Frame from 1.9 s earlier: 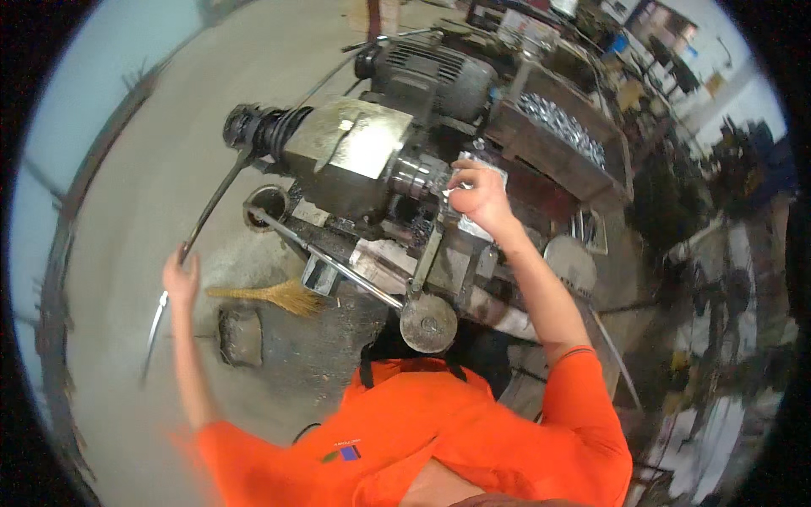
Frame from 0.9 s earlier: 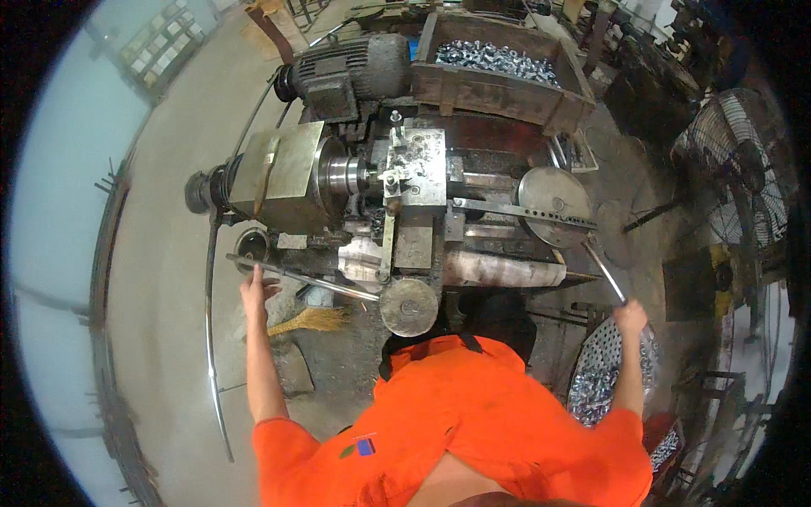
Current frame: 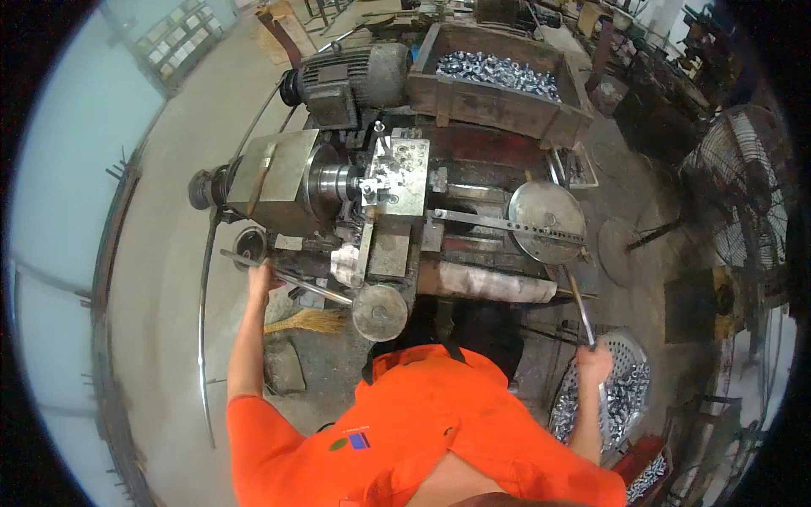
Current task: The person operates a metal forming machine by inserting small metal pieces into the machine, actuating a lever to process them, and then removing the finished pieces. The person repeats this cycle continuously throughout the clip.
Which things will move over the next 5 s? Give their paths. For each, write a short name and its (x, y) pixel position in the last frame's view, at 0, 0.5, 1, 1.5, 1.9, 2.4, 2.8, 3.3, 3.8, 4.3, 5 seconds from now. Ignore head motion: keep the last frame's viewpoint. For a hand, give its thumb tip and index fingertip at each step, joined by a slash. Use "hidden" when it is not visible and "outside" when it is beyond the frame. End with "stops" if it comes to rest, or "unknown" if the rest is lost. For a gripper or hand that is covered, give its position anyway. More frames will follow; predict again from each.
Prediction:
long curved steel clamp lever: (203, 294) (203, 294) (203, 294) (203, 294) (203, 294) (195, 312) (219, 329) (223, 300) stops
steel feed lever with large disc: (585, 322) (638, 306) stops
small shiny metal piece: (360, 183) (360, 183) (360, 183) (360, 183) (356, 184) (352, 179) (357, 179) (477, 129) (509, 154) hidden hidden
left hand: (269, 258)/(272, 265) (285, 283)/(281, 282) (323, 294)/(314, 295) (302, 304)/(295, 304) (190, 307)/(188, 307) (194, 309)/(201, 322) (232, 321)/(227, 328) (334, 326)/(317, 299) (336, 369)/(332, 372) (321, 354)/(322, 349) (314, 258)/(313, 249)
right hand: (581, 350)/(593, 347) (587, 306)/(610, 284) (556, 318)/(559, 308) (539, 246)/(534, 230) (376, 186)/(368, 175) (361, 190)/(359, 185) (370, 183)/(371, 179) (495, 135)/(491, 134) (525, 164)/(519, 159) (510, 97)/(510, 74) (632, 360)/(634, 355)

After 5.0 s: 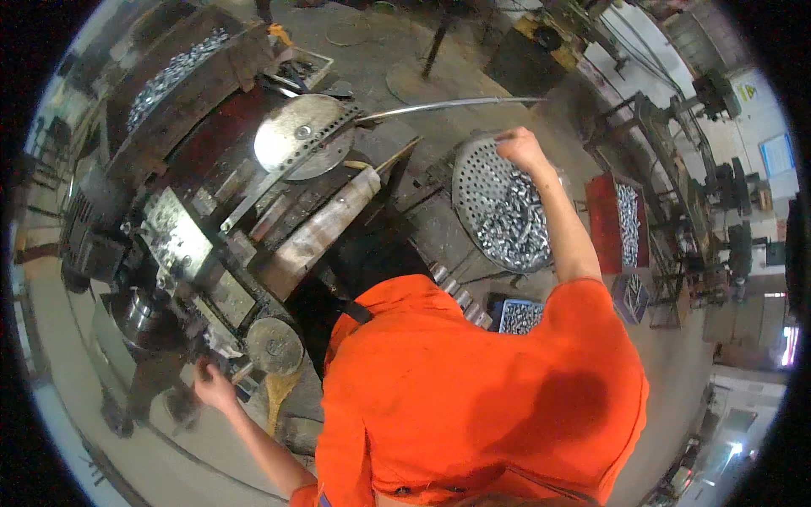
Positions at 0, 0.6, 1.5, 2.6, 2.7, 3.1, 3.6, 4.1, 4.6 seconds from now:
long curved steel clamp lever: (209, 466) (209, 466) (209, 466) (233, 474) (232, 474) (232, 475) (204, 485) stops
small shiny metal piece: hidden (512, 177) (516, 163) (162, 274) (163, 274) (152, 284) (156, 278) (160, 287) (160, 287)
left hand: (210, 366)/(203, 361) (206, 373)/(204, 367) (211, 370)/(210, 366) (266, 470)/(262, 480) (266, 470)/(263, 481) (263, 472)/(260, 481) outside (251, 396)/(245, 399) (234, 406)/(226, 405)
right hand: (497, 146)/(496, 140) (510, 184)/(514, 176) (497, 168)/(500, 169) (170, 285)/(167, 275) (169, 283)/(168, 274) (137, 292)/(145, 287) (141, 289)/(145, 287) (257, 164)/(241, 168) (443, 114)/(438, 94)

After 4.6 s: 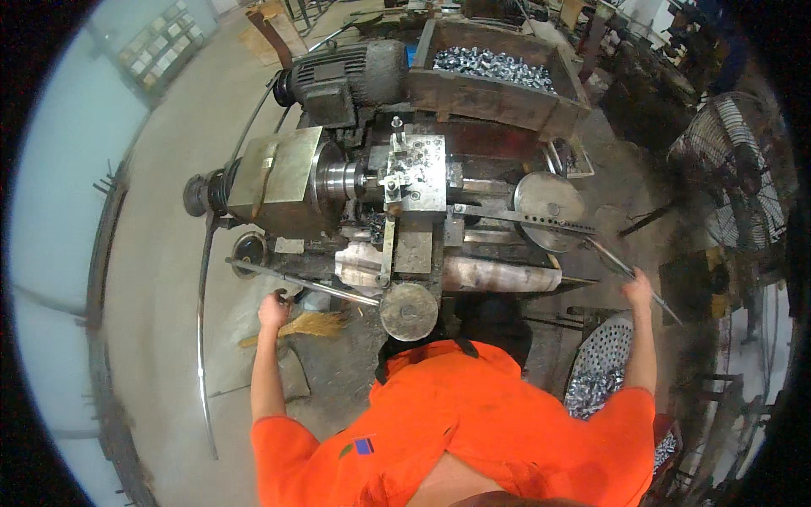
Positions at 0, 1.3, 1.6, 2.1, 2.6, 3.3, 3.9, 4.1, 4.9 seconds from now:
long curved steel clamp lever: (201, 304) (201, 304) (201, 304) (201, 304) (201, 304) (215, 323) (225, 292) (227, 291) (221, 287)
steel feed lever with large disc: (635, 278) (599, 305) (637, 275) stops
left hand: (289, 298)/(283, 291) (269, 266)/(271, 274) (274, 264)/(282, 269) (318, 295)/(305, 301) (318, 303)/(307, 300) (223, 334)/(220, 347) (244, 314)/(243, 315) (241, 312)/(238, 311) (226, 286)/(228, 284)
right hand: (627, 284)/(635, 267) (603, 328)/(616, 316) (629, 278)/(645, 263) (551, 317)/(556, 301) (547, 267)/(547, 251) (363, 197)/(364, 188) (460, 112)/(458, 85) (490, 179)/(482, 151) (608, 370)/(613, 370)

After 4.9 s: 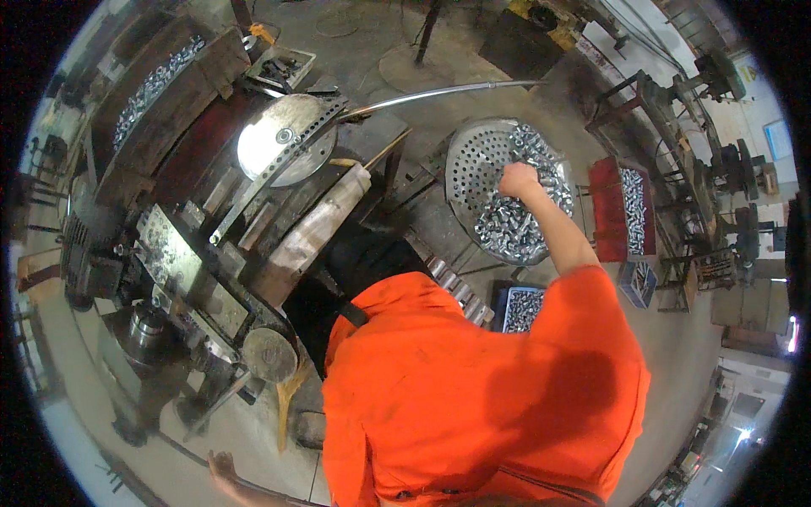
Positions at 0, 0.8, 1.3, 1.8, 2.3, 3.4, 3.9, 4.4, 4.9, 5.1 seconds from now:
long curved steel clamp lever: (203, 463) (207, 464) (204, 468) (213, 472) (246, 491) (223, 496) (203, 493) (212, 486) stops
steel feed lever with large disc: (444, 91) (444, 91) (444, 91) (444, 91) (444, 91) (444, 91) (444, 91) (436, 90) (436, 143) (420, 180)
small shiny metal piece: hidden (498, 180) (496, 179) (258, 199) (158, 296) stops
left hand: (208, 453)/(208, 449) (209, 457)/(209, 449) (212, 456)/(218, 454) (222, 450)/(221, 454) (292, 480)/(292, 485) (245, 490)/(245, 494) (221, 485)/(215, 486) (252, 397)/(246, 397) (199, 419)/(210, 415) (200, 410)/(207, 409)
right hand: (504, 184)/(509, 178) (504, 191)/(501, 185) (498, 181)/(504, 178) (296, 198)/(274, 200) (165, 296)/(163, 294) (183, 258)/(169, 256) (379, 111)/(366, 91) (450, 107)/(448, 83) (470, 155)/(475, 147) (458, 195)/(465, 191)

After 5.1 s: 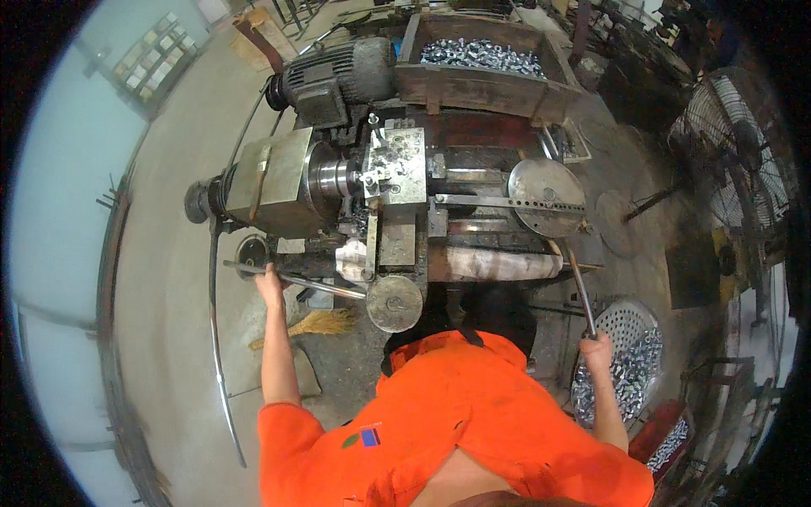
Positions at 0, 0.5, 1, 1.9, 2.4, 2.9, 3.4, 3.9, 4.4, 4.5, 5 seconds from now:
long curved steel clamp lever: (213, 311) (213, 311) (213, 311) (213, 311) (213, 311) (214, 313) (231, 321) (234, 306) (230, 291) (218, 308) (220, 289)
steel feed lever with large disc: (587, 308) (577, 304) (636, 269) stops
left hand: (270, 260)/(274, 265) (272, 261)/(276, 267) (276, 258)/(283, 268) (337, 290)/(326, 291) (287, 303)/(281, 298) (227, 335)/(221, 347) (254, 343)/(244, 351) (253, 318)/(252, 321) (238, 301)/(242, 299) (231, 301)/(234, 299) (230, 293)/(234, 292)
right hand: (587, 340)/(592, 342) (571, 347)/(576, 343) (638, 278)/(648, 271) (560, 305)/(563, 293) (423, 186)/(413, 167) (352, 193)/(356, 184) (362, 190)/(366, 182) (431, 86)/(420, 62) (618, 255)/(618, 241) (633, 294)/(634, 285) (619, 353)/(625, 352)

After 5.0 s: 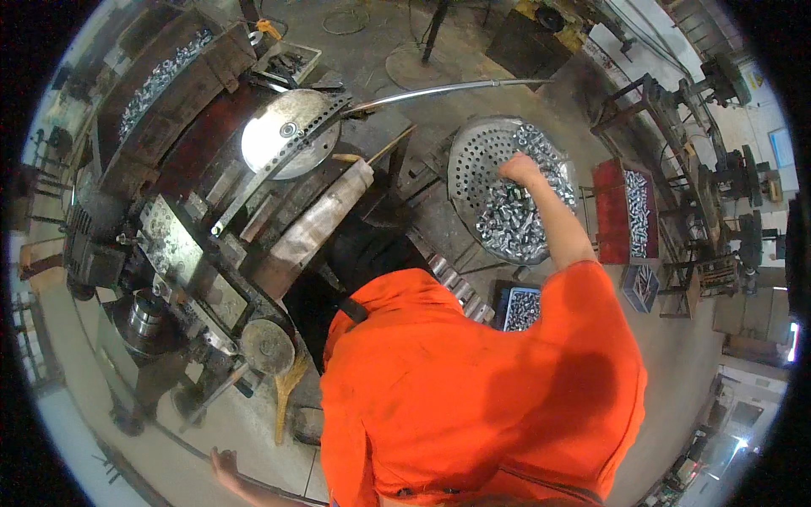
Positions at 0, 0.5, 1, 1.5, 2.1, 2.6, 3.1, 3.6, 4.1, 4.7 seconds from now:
long curved steel clamp lever: (205, 456) (214, 458) (214, 444) (244, 452) (239, 479) (222, 469) stops
steel feed lever with large disc: (450, 87) (450, 87) (450, 87) (450, 87) (450, 87) (450, 87) (450, 87) (438, 134) (415, 183) (445, 108)
small shiny metal piece: (502, 172) (504, 171) (304, 135) (158, 282) (156, 289) stops
left hand: (212, 451)/(213, 446) (216, 448)/(223, 447) (224, 446)/(223, 450) (277, 469)/(273, 477) (258, 500)/(258, 504) (225, 461)/(221, 463) (247, 396)/(239, 394) (196, 411)/(206, 409) (196, 403)/(204, 400) (199, 401)/(208, 400)
right hand: (502, 172)/(509, 165) (506, 169)/(510, 169) (329, 150)/(312, 144) (170, 289)/(168, 283) (157, 296)/(160, 280) (171, 267)/(165, 263) (382, 107)/(377, 99) (460, 145)/(465, 138) (443, 205)/(445, 196) (457, 116)/(456, 97)

